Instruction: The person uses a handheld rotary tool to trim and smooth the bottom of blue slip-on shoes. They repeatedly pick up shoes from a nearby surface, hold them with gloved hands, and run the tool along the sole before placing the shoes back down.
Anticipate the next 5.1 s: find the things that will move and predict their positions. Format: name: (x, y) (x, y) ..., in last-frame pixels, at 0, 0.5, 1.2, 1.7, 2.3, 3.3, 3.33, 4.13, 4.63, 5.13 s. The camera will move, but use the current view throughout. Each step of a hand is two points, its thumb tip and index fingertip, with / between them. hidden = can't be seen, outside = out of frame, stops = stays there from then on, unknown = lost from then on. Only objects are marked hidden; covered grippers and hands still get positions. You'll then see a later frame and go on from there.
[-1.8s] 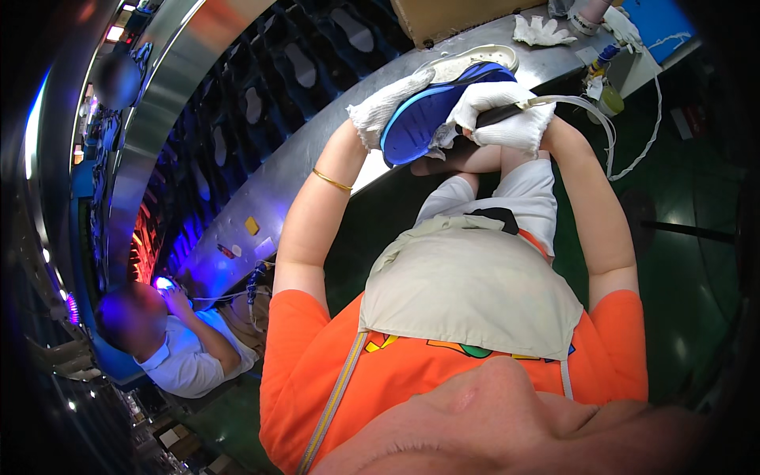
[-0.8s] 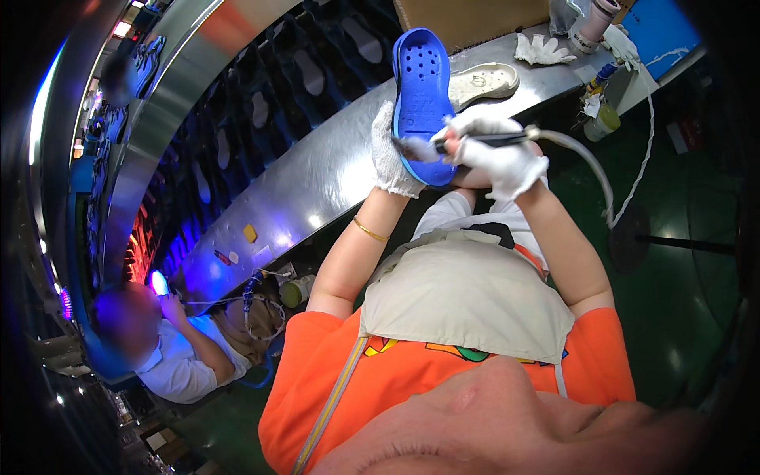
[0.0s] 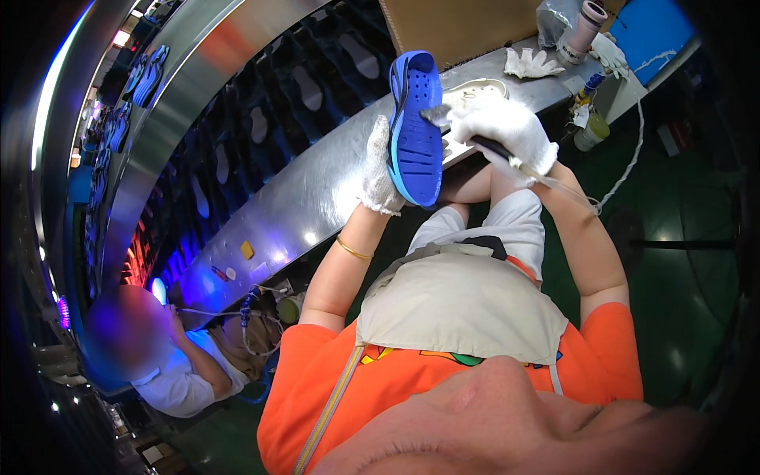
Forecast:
black-handled brush tool with hose: (481, 140) (464, 175) (481, 126) (461, 153) (499, 119) (457, 194) (457, 194) (461, 172) (479, 158) (474, 157)
blue shoe sole: (417, 128) (407, 135) (418, 142) (407, 134) (342, 74) hidden hidden outside hidden hidden
blue shoe sole: hidden hidden hidden hidden hidden (145, 38) (149, 34) (196, 12) (207, 59) (412, 197)
left hand: (378, 118)/(425, 112) (369, 125)/(417, 116) (377, 132)/(427, 123) (361, 127)/(418, 118) (287, 55)/(370, 40) (129, 66)/(126, 62) (132, 65)/(128, 61) (182, 11)/(173, 13) (195, 46)/(208, 31) (356, 148)/(418, 138)
right hand: (475, 143)/(471, 138) (458, 173)/(456, 168) (491, 133)/(489, 114) (452, 162)/(447, 151) (510, 121)/(507, 106) (449, 201)/(447, 192) (451, 201)/(450, 192) (454, 173)/(455, 174) (467, 164)/(473, 153) (461, 163)/(464, 143)

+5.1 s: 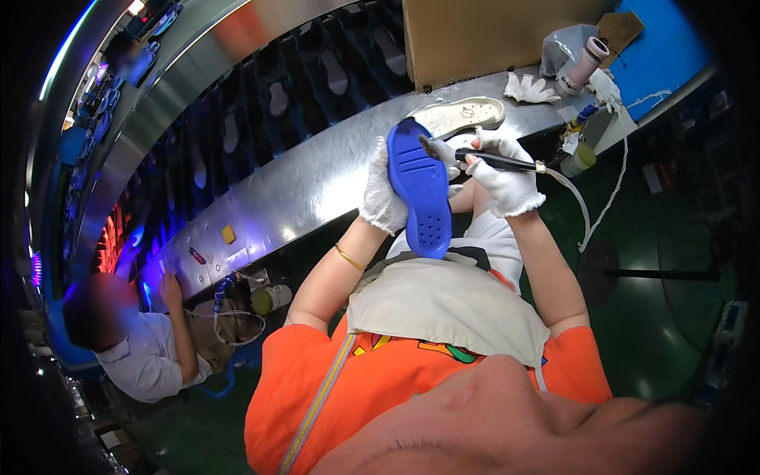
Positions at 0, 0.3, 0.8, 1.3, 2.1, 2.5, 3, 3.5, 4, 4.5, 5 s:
black-handled brush tool with hose: (481, 157) (455, 191) (462, 163) (461, 179) (468, 177) (448, 175) (447, 177) (444, 173) (449, 158) (458, 150) (455, 161)
blue shoe sole: (420, 188) (425, 187) (433, 187) (419, 182) (413, 152) (371, 121) (387, 109) (399, 129) (397, 133) (372, 154) (421, 172)
left hand: (376, 137)/(432, 136) (372, 138)/(433, 133) (386, 150)/(429, 138) (373, 139)/(422, 139) (369, 143)/(431, 140) (321, 132)/(392, 99) (343, 114)/(410, 102) (389, 95)/(412, 116) (394, 96)/(411, 116) (348, 122)/(387, 127) (386, 142)/(425, 136)
right hand: (469, 161)/(473, 144) (450, 191)/(448, 183) (447, 165)/(451, 148) (446, 186)/(445, 173) (452, 183)/(458, 177) (435, 175)/(437, 167) (436, 191)/(435, 182) (436, 188)/(434, 182) (441, 170)/(436, 164) (449, 160)/(449, 145) (442, 163)/(441, 149)

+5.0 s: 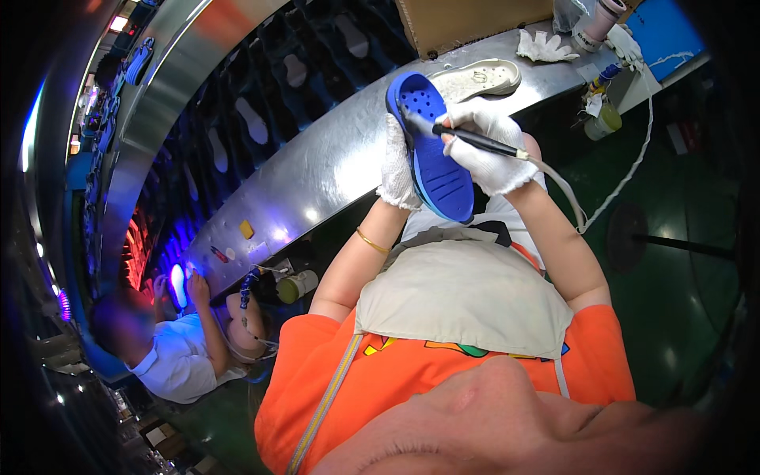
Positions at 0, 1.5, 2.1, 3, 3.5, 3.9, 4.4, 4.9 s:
black-handled brush tool with hose: (465, 135) (459, 150) (457, 150) (466, 168) (461, 159) (456, 143) (459, 142) (465, 132)
blue shoe sole: (430, 147) (390, 89) (394, 83) (410, 85) (400, 82) (421, 92) (424, 124) (423, 124)
left hand: (386, 117)/(431, 105) (339, 106)/(396, 82) (337, 83)/(401, 67) (358, 79)/(422, 73) (349, 71)/(410, 63) (379, 70)/(420, 76) (413, 88)/(436, 98) (401, 90)/(442, 105)
right hand: (451, 138)/(449, 122) (443, 157)/(442, 144) (444, 163)/(439, 154) (455, 174)/(450, 163) (446, 165)/(438, 159) (446, 156)/(442, 145) (449, 169)/(438, 160) (460, 148)/(456, 136)

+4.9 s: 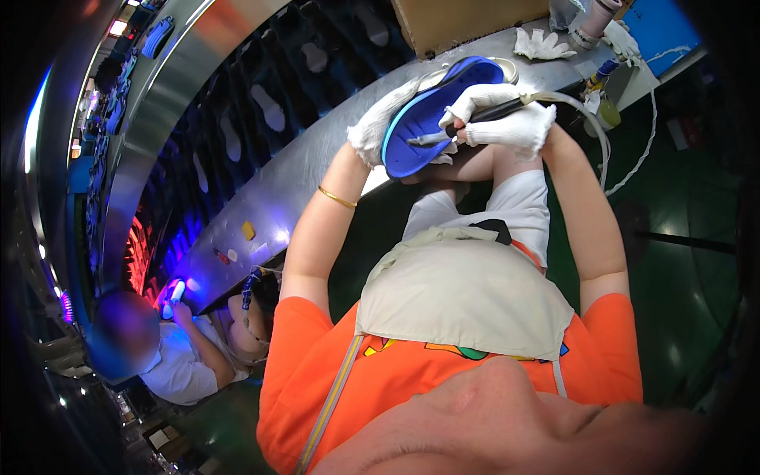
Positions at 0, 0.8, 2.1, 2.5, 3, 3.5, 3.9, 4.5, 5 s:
black-handled brush tool with hose: (473, 120) (479, 120) (470, 112) (494, 111) (475, 120) (450, 175) (472, 187) (446, 176) (446, 151)
blue shoe sole: (432, 114) (391, 80) hidden hidden hidden hidden hidden hidden hidden
blue shoe sole: (158, 37) (158, 37) (150, 45) (290, 90) (432, 158) (416, 163) (423, 188) (375, 126) (346, 105)
left hand: (411, 81)/(450, 96) (348, 57)/(393, 58) (156, 32)/(139, 46) (279, 73)/(302, 56) (371, 122)/(426, 103) (362, 124)/(413, 111) (371, 144)/(438, 143) (334, 130)/(402, 99) (287, 124)/(380, 73)
right hand: (468, 135)/(465, 124) (474, 125)/(471, 118) (459, 122)/(460, 109) (485, 113)/(483, 94) (452, 126)/(458, 103) (438, 181)/(435, 157) (456, 192)/(457, 175) (433, 181)/(435, 168) (434, 157)/(434, 144)

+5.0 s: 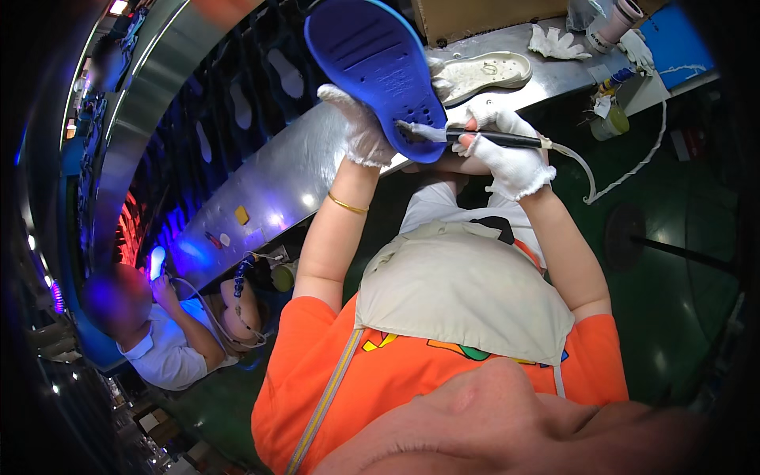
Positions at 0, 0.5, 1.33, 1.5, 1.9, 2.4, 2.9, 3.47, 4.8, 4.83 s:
black-handled brush tool with hose: (477, 137) (464, 139) (473, 128) (481, 114) (490, 118) (475, 130) (455, 163) (464, 152) (451, 159) (448, 157)
blue shoe sole: (382, 78) (421, 85) (397, 92) (353, 54) (413, 127) (420, 126) (393, 107) (396, 82) (429, 90) (431, 94)
left hand: (312, 94)/(412, 52) (385, 55)/(435, 70) (393, 52)/(415, 72) (286, 48)/(346, 28) (382, 112)/(419, 99) (372, 98)/(418, 87) (338, 89)/(399, 73) (337, 97)/(401, 70) (388, 60)/(434, 70) (394, 62)/(435, 72)
right hand: (465, 141)/(465, 128) (455, 153)/(452, 146) (462, 137)/(460, 129) (470, 127)/(471, 113) (471, 117)/(475, 98) (454, 137)/(454, 113) (436, 169)/(433, 147) (444, 160)/(443, 146) (437, 169)/(433, 161) (437, 167)/(432, 159)

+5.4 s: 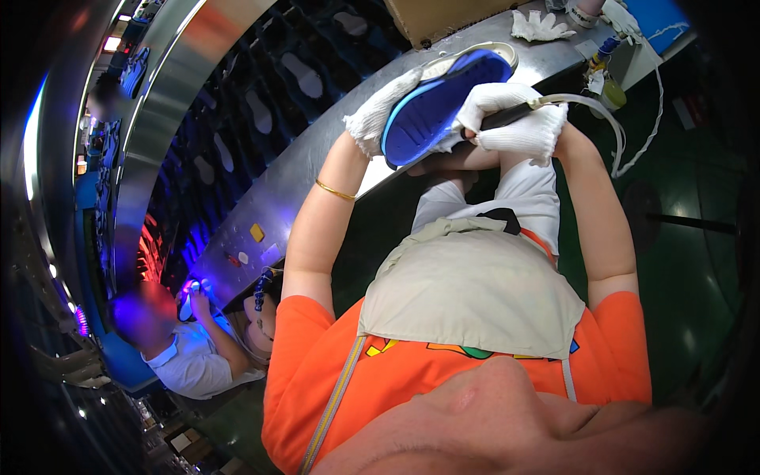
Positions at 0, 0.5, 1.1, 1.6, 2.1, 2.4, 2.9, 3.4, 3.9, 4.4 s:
black-handled brush tool with hose: (489, 121) (472, 112) (466, 98) (462, 69) (503, 66) (470, 82) (451, 95) (474, 113) (491, 101) (475, 116)
blue shoe sole: (437, 107) (414, 85) (419, 97) (403, 82) outside hidden hidden hidden hidden hidden
blue shoe sole: (134, 71) (134, 71) (134, 71) (134, 71) (134, 71) (134, 71) (134, 71) (131, 33) (322, 90) (358, 146)
left hand: (416, 71)/(442, 86) (373, 81)/(432, 72) (382, 92)/(421, 74) (364, 71)/(408, 62) outside outside (110, 64)/(114, 80) (130, 61)/(123, 62) (292, 126)/(285, 112) (372, 145)/(351, 134)
right hand: (467, 157)/(469, 138) (453, 119)/(453, 108) (442, 100)/(441, 96) (458, 76)/(449, 67) (487, 70)/(493, 64) (464, 95)/(461, 85) (447, 109)/(445, 95) (461, 123)/(459, 112) (477, 107)/(479, 90) (461, 121)/(461, 103)

